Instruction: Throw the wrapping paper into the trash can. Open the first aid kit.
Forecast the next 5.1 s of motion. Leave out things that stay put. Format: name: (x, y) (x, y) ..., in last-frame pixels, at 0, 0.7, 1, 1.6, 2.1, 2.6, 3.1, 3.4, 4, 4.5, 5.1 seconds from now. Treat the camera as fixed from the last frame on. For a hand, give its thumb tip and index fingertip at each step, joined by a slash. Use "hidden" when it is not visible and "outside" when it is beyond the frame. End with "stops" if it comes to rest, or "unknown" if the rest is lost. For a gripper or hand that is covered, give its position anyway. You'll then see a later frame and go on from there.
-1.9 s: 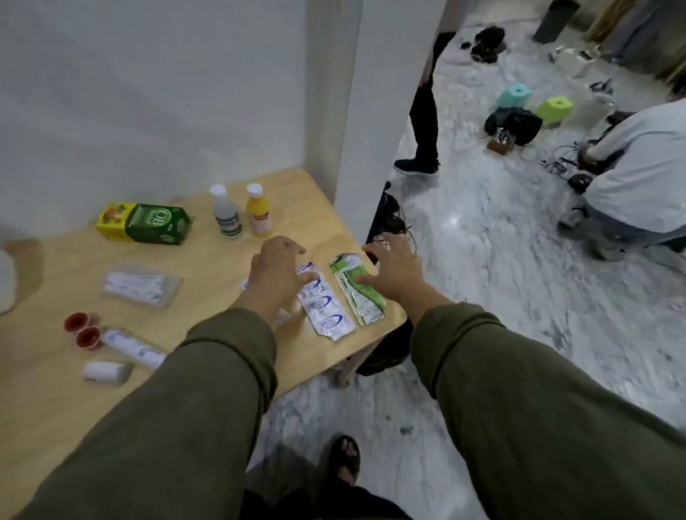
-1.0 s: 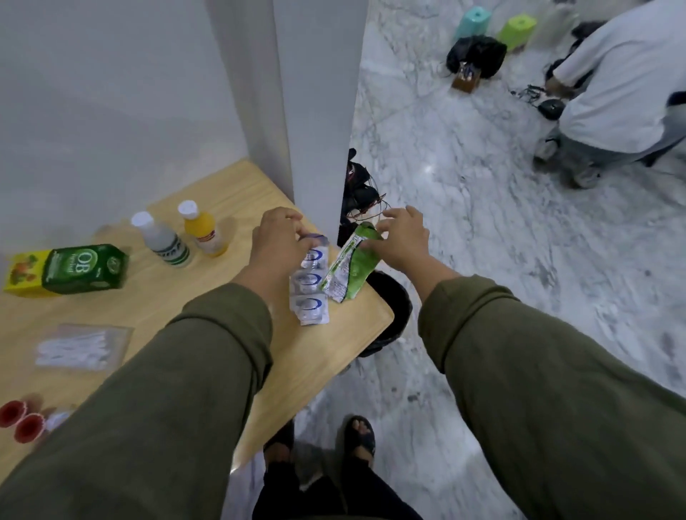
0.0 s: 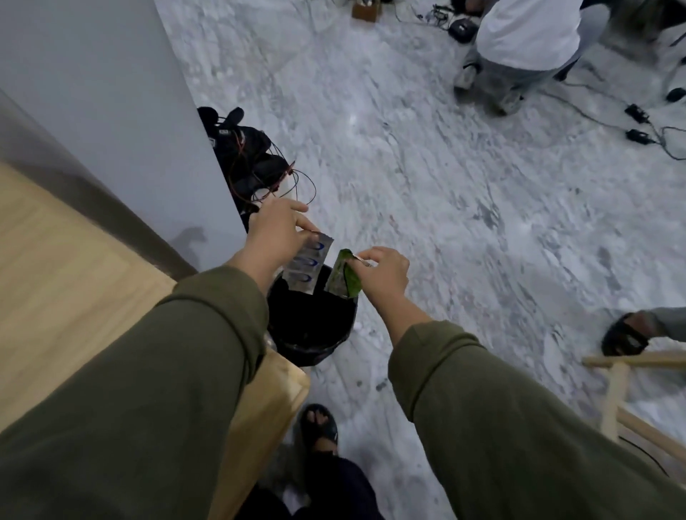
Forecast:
white and blue wrapper: (307, 263) (300, 323) (300, 323) hidden hidden hidden hidden hidden hidden hidden hidden
green wrapper: (344, 276) (315, 331) (315, 331) hidden hidden hidden hidden hidden hidden hidden hidden
left hand: (317, 231)/(316, 230) (293, 250)/(278, 172) (224, 209)/(193, 87) unknown
right hand: (349, 254)/(352, 259) (326, 255)/(343, 207) (290, 193)/(299, 119) unknown

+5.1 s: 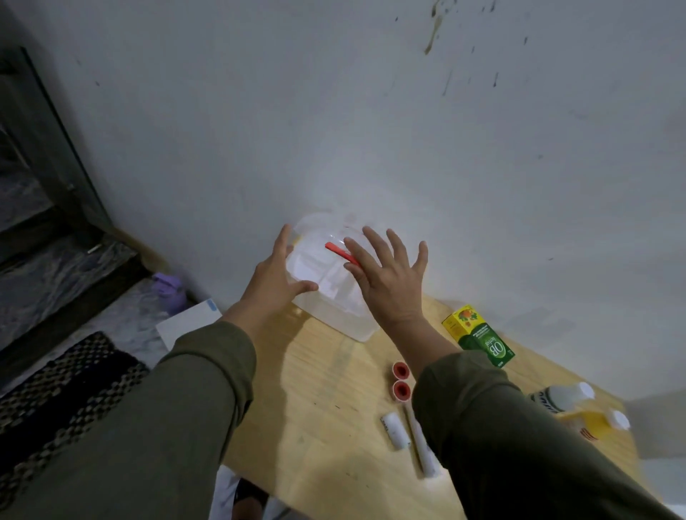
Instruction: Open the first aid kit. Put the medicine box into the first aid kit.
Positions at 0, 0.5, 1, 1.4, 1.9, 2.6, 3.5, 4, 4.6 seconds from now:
green and yellow medicine box: (478, 337) (478, 337) (478, 337) (478, 337) (478, 337) (478, 337) (484, 343) (503, 320) (411, 279)
left hand: (320, 284)/(288, 225) (318, 285)/(285, 225) (319, 283)/(291, 225) (369, 268)/(348, 218) (492, 383)/(490, 317) (480, 362)/(500, 305) (467, 351)/(481, 314) (477, 328)/(494, 289) (382, 283)/(391, 235)
right hand: (349, 262)/(352, 245) (387, 204)/(398, 178) (387, 209)/(403, 176) (434, 252)/(452, 216) (539, 384)/(571, 349) (507, 374)/(548, 349) (479, 365)/(521, 338) (498, 340)/(556, 306) (420, 300)/(466, 242)

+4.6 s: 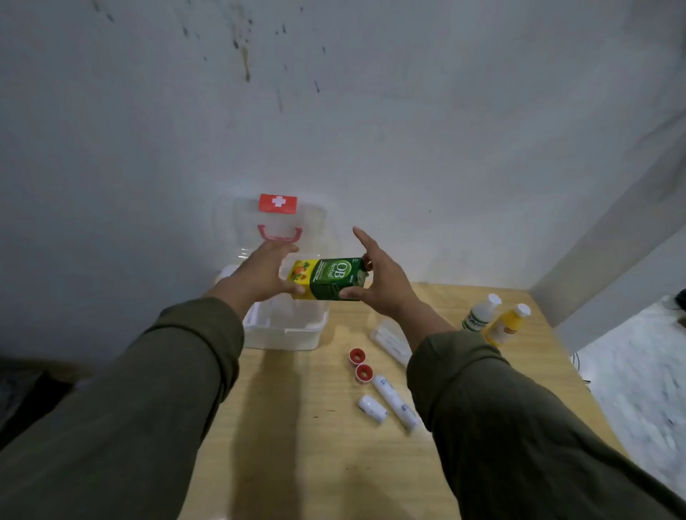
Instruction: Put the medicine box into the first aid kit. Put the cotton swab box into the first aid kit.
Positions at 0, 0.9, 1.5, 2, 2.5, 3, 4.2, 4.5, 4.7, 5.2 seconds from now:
green and yellow medicine box: (328, 278) (307, 287) (291, 295) (284, 307) (285, 310) (283, 309) (279, 302) stops
clear cotton swab box: (392, 343) (392, 343) hidden hidden hidden hidden (398, 346) (398, 345) (399, 334) (374, 277)
left hand: (305, 291)/(296, 246) (270, 324)/(239, 262) (273, 322)/(237, 264) (274, 321)/(239, 264) (273, 323)/(238, 266) (272, 322)/(238, 266) (390, 353)/(390, 311) (390, 350)/(389, 308) (391, 336)/(387, 296) (367, 292)/(353, 246)
right hand: (341, 293)/(357, 228) (307, 292)/(307, 233) (282, 304)/(291, 248) (266, 273)/(282, 247) (284, 262)/(291, 261) (281, 261)/(290, 259) (397, 371)/(422, 327) (401, 365)/(425, 323) (405, 353)/(433, 307) (380, 286)/(421, 237)

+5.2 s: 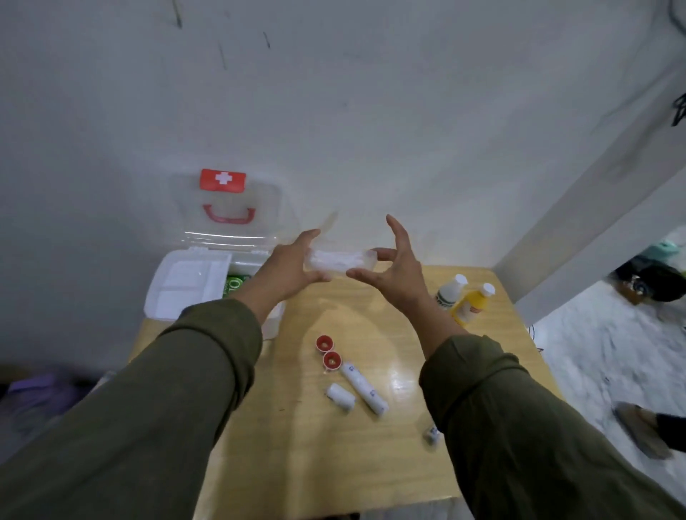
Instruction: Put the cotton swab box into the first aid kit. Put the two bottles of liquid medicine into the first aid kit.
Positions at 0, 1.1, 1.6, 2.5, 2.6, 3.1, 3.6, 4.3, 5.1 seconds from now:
clear cotton swab box: (341, 261) (252, 303) (242, 311) (239, 316) (239, 316) (239, 316) (239, 316) hidden hidden
white bottle with green label: (450, 292) (450, 292) (450, 292) (450, 292) (450, 292) (450, 292) (450, 292) (453, 295) (384, 249)
yellow bottle with white cap: (473, 303) (473, 303) (473, 303) (473, 303) (473, 303) (473, 303) (473, 303) (471, 301) (411, 264)
left hand: (333, 277)/(317, 228) (212, 319)/(166, 264) (212, 317)/(166, 263) (222, 295)/(190, 249) (242, 283)/(220, 239) (383, 289)/(383, 259) (445, 298)/(454, 274) (462, 286)/(463, 275) (390, 236)/(390, 225)
right hand: (346, 272)/(388, 218) (228, 323)/(240, 254) (222, 293)/(240, 265) (245, 281)/(248, 242) (269, 274)/(274, 235) (434, 305)/(449, 276) (478, 309)/(493, 289) (479, 294)/(485, 283) (417, 251)/(421, 242)

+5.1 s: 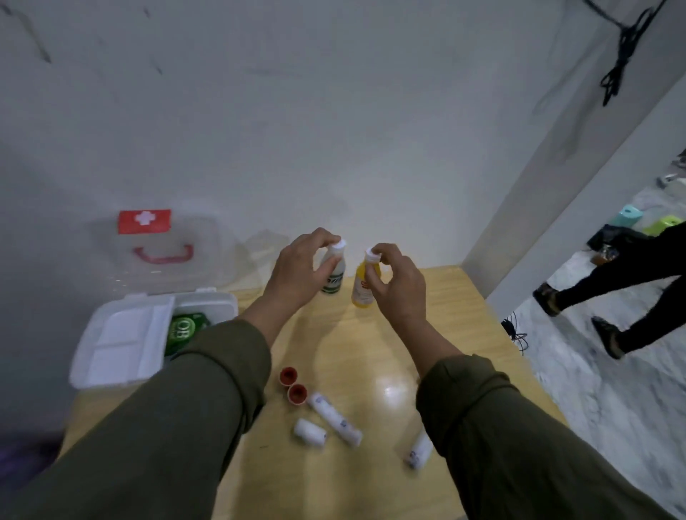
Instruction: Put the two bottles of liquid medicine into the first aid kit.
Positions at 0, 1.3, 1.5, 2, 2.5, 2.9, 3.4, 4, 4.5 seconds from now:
white bottle with green label: (333, 268) (190, 302) (191, 302) (195, 297) (201, 310) (201, 309) (203, 310) (207, 307) hidden
yellow bottle with white cap: (366, 280) (211, 305) (211, 310) (214, 314) (215, 322) (209, 320) (213, 326) (219, 330) (223, 322)
left hand: (336, 255)/(336, 243) (193, 284)/(192, 271) (192, 284)/(193, 271) (194, 280)/(191, 267) (198, 300)/(199, 289) (201, 297)/(205, 285) (191, 309)/(204, 288) (181, 317)/(199, 284) (209, 279)/(210, 255)
right hand: (368, 266)/(372, 255) (209, 287)/(215, 273) (208, 294)/(215, 280) (211, 296)/(217, 280) (210, 312)/(215, 288) (198, 308)/(199, 287) (205, 319)/(204, 295) (215, 319)/(215, 286) (264, 317)/(274, 288)

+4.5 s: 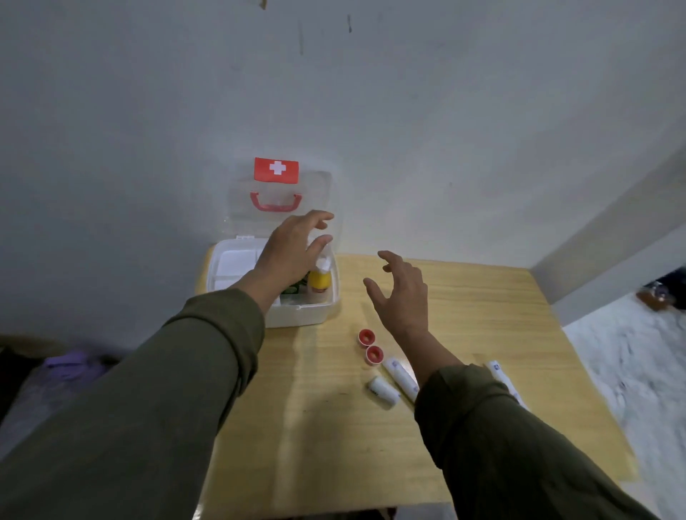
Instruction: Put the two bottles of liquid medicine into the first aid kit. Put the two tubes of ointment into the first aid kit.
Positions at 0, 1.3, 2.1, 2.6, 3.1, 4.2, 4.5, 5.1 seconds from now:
white ointment tube with blue print: hidden (498, 417) (475, 389) (442, 322) (326, 268) (315, 284) (311, 287) (313, 289)
white ointment tube with blue print: (506, 384) (517, 392) (510, 376) (480, 326) (375, 277) (331, 279) (331, 282) (327, 293)
left hand: (329, 234)/(330, 212) (502, 425)/(485, 387) (479, 370)/(470, 356) (441, 308)/(438, 291) (326, 257)/(320, 235) (311, 284)/(315, 274) (309, 290)/(313, 282) (309, 289)/(318, 276)
right hand: (367, 279)/(379, 254) (502, 380)/(495, 352) (501, 362)/(494, 346) (473, 311)/(474, 297) (372, 262)/(376, 246) (332, 274)/(334, 261) (332, 283)/(334, 271) (331, 293)/(327, 292)

